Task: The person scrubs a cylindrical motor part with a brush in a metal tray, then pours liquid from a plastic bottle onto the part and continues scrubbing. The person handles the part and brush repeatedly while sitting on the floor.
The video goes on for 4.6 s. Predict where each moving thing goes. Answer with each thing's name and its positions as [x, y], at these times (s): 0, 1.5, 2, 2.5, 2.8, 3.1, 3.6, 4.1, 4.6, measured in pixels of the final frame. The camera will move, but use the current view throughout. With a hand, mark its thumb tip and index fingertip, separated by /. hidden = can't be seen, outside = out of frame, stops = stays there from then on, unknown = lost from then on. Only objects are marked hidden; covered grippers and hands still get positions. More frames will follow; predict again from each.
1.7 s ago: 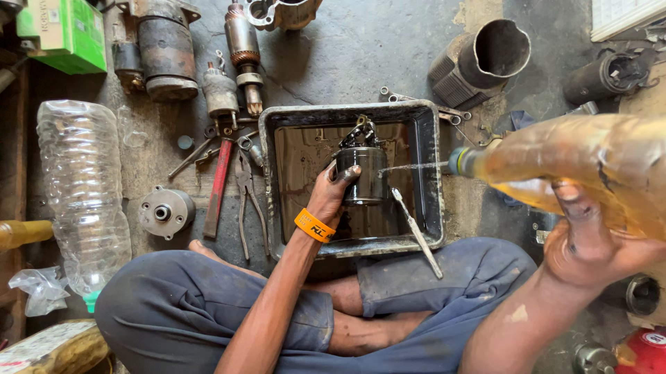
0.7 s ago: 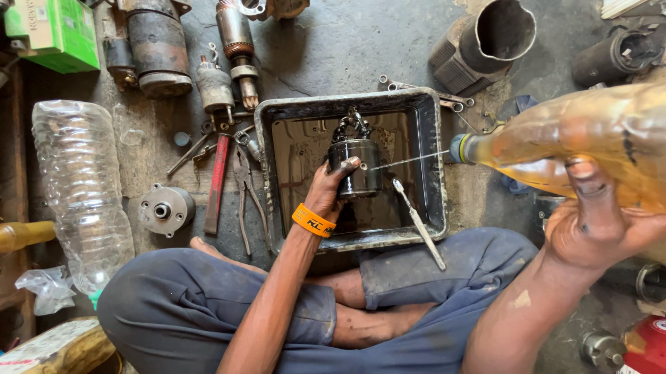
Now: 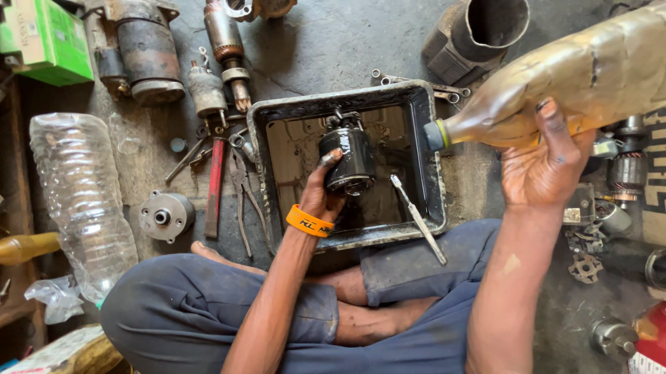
black cylindrical motor housing: [348, 158] [352, 166] [347, 163] [339, 162] [348, 162] [350, 165] [354, 159] [364, 166] [368, 170]
plastic bottle of amber liquid with blue cap: [572, 81] [547, 126] [563, 116] [567, 114] [575, 100] [572, 79] [580, 111] [583, 140] [587, 139]
left hand: [339, 154]/[347, 150] [347, 156]/[352, 155] [331, 148]/[346, 150] [338, 152]/[340, 148] [339, 155]/[342, 151] [358, 165]/[351, 147] [375, 178]/[339, 138] [386, 191]/[362, 149] [390, 195]/[368, 150]
right hand: [547, 105]/[568, 71] [511, 156]/[621, 132] [545, 145]/[609, 110] [555, 140]/[607, 106] [580, 117]/[615, 80] [570, 101]/[549, 75] [601, 142]/[610, 113] [535, 156]/[640, 127] [555, 160]/[656, 136]

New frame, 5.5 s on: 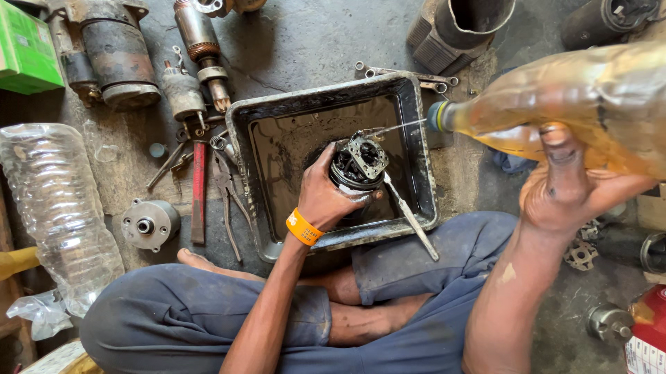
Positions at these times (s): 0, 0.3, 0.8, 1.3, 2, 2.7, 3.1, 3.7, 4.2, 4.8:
black cylindrical motor housing: [358, 169] [358, 170] [360, 171] [358, 171] [348, 155] [309, 164] [307, 166] [317, 162] [314, 154] [327, 156]
plastic bottle of amber liquid with blue cap: [578, 109] [574, 111] [567, 100] [573, 94] [654, 131] [638, 287] [631, 350] [600, 331] stops
white toothbrush: [410, 216] [410, 216] [410, 216] [410, 216] [410, 216] [410, 216] [410, 216] [401, 217] [401, 173] [379, 166]
left hand: [381, 194]/[356, 145] [381, 194]/[355, 146] [382, 193]/[351, 141] [383, 194]/[349, 139] [376, 171]/[338, 135] [313, 163]/[306, 158] [309, 151]/[301, 140] [345, 176]/[304, 139] [341, 172]/[296, 129] [352, 171]/[312, 120]
right hand: [552, 138]/[650, 109] [556, 140]/[646, 114] [560, 127]/[626, 105] [599, 122]/[613, 87] outside/[609, 164] [652, 362]/[655, 346] [644, 369]/[571, 314] [433, 271]/[431, 259] [396, 196]/[395, 180] [383, 191]/[377, 188]

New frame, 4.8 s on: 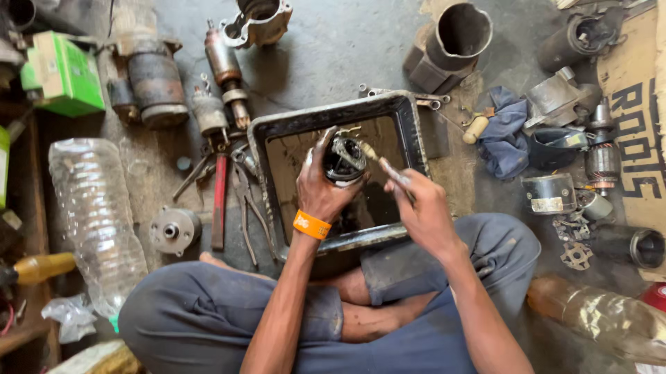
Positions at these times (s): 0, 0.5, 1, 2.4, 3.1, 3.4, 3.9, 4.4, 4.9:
black cylindrical motor housing: [344, 161] [347, 162] [351, 164] [357, 176] [360, 173] [355, 171] stops
white toothbrush: [389, 170] [396, 163] [387, 168] [399, 176] [392, 169] [399, 159] [395, 197] [393, 172] [398, 165]
left hand: [366, 174]/[331, 130] [371, 179]/[335, 131] [368, 180]/[341, 133] [378, 200]/[355, 138] [378, 199]/[357, 136] [374, 194]/[349, 133] [367, 186]/[338, 124] [367, 188]/[319, 120] [371, 192]/[323, 122]
right hand: [394, 189]/[389, 186] [401, 182]/[396, 180] [393, 184]/[390, 180] [405, 183]/[403, 180] [401, 188]/[398, 186] [405, 175]/[404, 171] [392, 204]/[389, 194] [395, 186]/[388, 183] [396, 181]/[392, 177]

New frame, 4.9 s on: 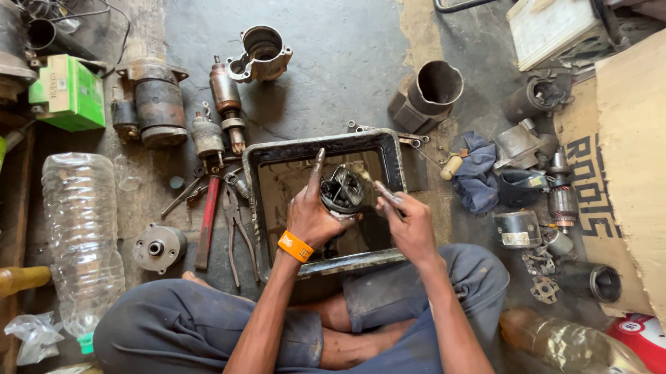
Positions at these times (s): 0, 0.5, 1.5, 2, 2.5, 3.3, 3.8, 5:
white toothbrush: [385, 193] [390, 197] [386, 197] [398, 196] [378, 198] [380, 201] [372, 199] [384, 199]
left hand: [360, 215]/[319, 149] [354, 209]/[323, 154] [365, 219]/[324, 154] [365, 218]/[324, 152] [366, 218]/[332, 154] [360, 214]/[335, 154] [358, 204]/[323, 148] [350, 207]/[320, 147]
right hand: [383, 206]/[379, 203] [389, 208]/[385, 192] [384, 207]/[381, 192] [393, 206]/[391, 192] [380, 206]/[376, 190] [373, 206]/[370, 195] [371, 208]/[367, 192] [390, 212]/[385, 209]

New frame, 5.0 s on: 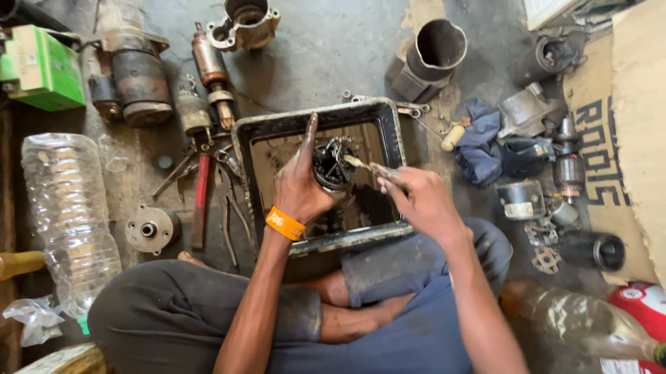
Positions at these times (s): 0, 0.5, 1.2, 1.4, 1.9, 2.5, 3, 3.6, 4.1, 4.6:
white toothbrush: [380, 171] [382, 182] [375, 194] [373, 193] [382, 187] [383, 176] [378, 180] [376, 182] [369, 199] [382, 176]
left hand: [344, 181]/[310, 117] [344, 185]/[317, 120] [357, 198]/[314, 118] [356, 198]/[314, 116] [359, 196]/[313, 120] [358, 198]/[316, 118] [353, 199]/[315, 122] stops
right hand: [386, 185]/[381, 182] [382, 195]/[381, 194] [381, 201]/[376, 198] [378, 200]/[375, 200] [381, 204]/[377, 202] [382, 194]/[377, 188] [374, 191]/[373, 183] [373, 189]/[372, 186] [366, 212]/[366, 207] [373, 189]/[372, 189]

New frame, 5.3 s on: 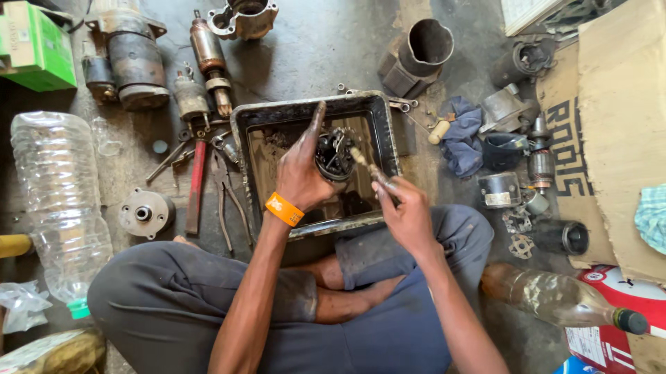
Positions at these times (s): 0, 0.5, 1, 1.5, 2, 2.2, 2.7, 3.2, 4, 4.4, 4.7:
black cylindrical motor housing: [334, 157] [337, 162] [303, 140] [310, 118] [282, 131] [300, 144] [299, 162] [315, 151] [301, 142] [313, 148] [311, 147]
plastic bottle of amber liquid with blue cap: [558, 297] [558, 297] [558, 297] [558, 297] [558, 297] [558, 297] [558, 281] [539, 228] [473, 108] [543, 79] [485, 93]
white toothbrush: [377, 173] [390, 179] [382, 208] [371, 202] [356, 212] stops
left hand: [345, 173]/[318, 106] [331, 174]/[326, 106] [343, 152]/[275, 98] [349, 144]/[278, 81] [298, 125]/[257, 89] [301, 129]/[279, 105] [287, 131]/[294, 125] [301, 138]/[311, 137] [280, 127]/[299, 126] [283, 140]/[299, 134] [294, 137]/[313, 138]
right hand: [378, 191]/[375, 183] [395, 188]/[388, 177] [393, 231]/[399, 228] [370, 224]/[383, 216] [563, 340]/[526, 328] [559, 337]/[521, 308] [550, 291]/[489, 268] [552, 241]/[525, 220] [478, 121]/[462, 105] [487, 109]/[520, 70] [430, 121]/[489, 90]

